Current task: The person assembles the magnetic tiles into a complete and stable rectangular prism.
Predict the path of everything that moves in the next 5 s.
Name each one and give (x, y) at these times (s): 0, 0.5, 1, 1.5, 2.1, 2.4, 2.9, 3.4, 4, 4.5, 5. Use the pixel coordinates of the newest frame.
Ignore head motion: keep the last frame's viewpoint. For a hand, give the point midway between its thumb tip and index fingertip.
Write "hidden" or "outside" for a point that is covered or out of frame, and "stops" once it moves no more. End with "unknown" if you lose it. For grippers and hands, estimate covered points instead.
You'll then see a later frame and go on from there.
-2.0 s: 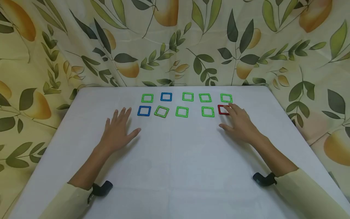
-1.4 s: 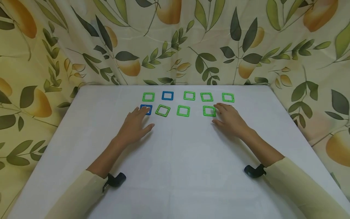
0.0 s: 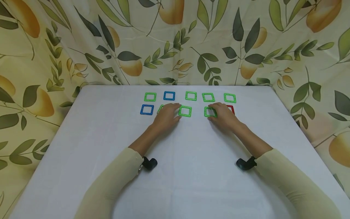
green square magnetic tile: (211, 112) (207, 113) (205, 116) (204, 115) (202, 116) (201, 116) (199, 117) stops
left hand: (187, 111) (191, 110) (192, 110) (192, 113) stops
right hand: (214, 112) (211, 114) (209, 116) (208, 116) (206, 116) (205, 116) (203, 116) stops

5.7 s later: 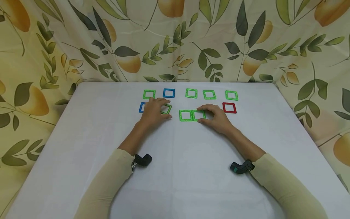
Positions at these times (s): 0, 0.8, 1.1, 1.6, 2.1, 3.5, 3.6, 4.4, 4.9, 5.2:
green magnetic tile with red back: (165, 109) (165, 114) (166, 114) (167, 113) (168, 109) (171, 109) (171, 108) (174, 109) (175, 111) (176, 113)

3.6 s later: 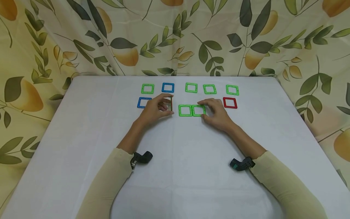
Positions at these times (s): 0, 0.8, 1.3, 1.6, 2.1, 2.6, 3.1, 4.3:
right hand: (206, 110) (203, 111) (203, 112) (203, 112) (203, 112) (203, 112) (203, 112) (221, 104)

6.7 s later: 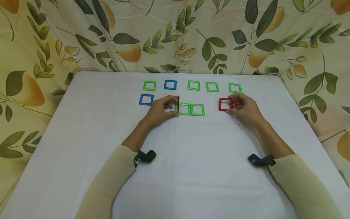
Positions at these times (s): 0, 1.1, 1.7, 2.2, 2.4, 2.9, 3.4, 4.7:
red square magnetic tile: (226, 104) (214, 103) (203, 105) (197, 107) (195, 108) (191, 109) (190, 110) (188, 112)
right hand: (234, 104) (226, 104) (215, 104) (208, 107) (206, 108) (203, 109) (201, 109) (199, 113)

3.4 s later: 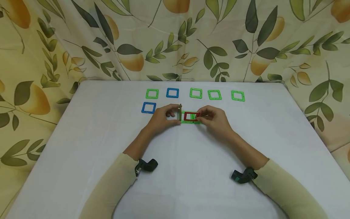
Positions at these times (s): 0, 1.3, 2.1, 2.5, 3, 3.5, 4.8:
right hand: (203, 116) (201, 120) (201, 122) (201, 122) (205, 118) (225, 103) (244, 99)

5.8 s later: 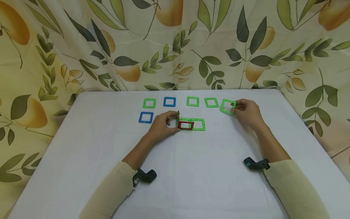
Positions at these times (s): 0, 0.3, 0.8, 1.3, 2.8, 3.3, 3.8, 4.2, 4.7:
green square magnetic tile: (185, 124) (184, 120) (182, 117) (183, 117) (183, 118) (185, 120) stops
green square magnetic tile: (198, 124) (197, 120) (195, 117) (196, 118) stops
red square magnetic tile: (186, 125) (185, 121) (184, 118) (184, 118) (185, 119) stops
green square magnetic tile: (228, 106) (216, 105) (203, 109) (202, 112) (199, 118) (201, 121) stops
left hand: (186, 122) (185, 118) (183, 114) (183, 114) (184, 115) stops
right hand: (238, 107) (226, 106) (213, 110) (212, 113) (208, 119) (204, 124) stops

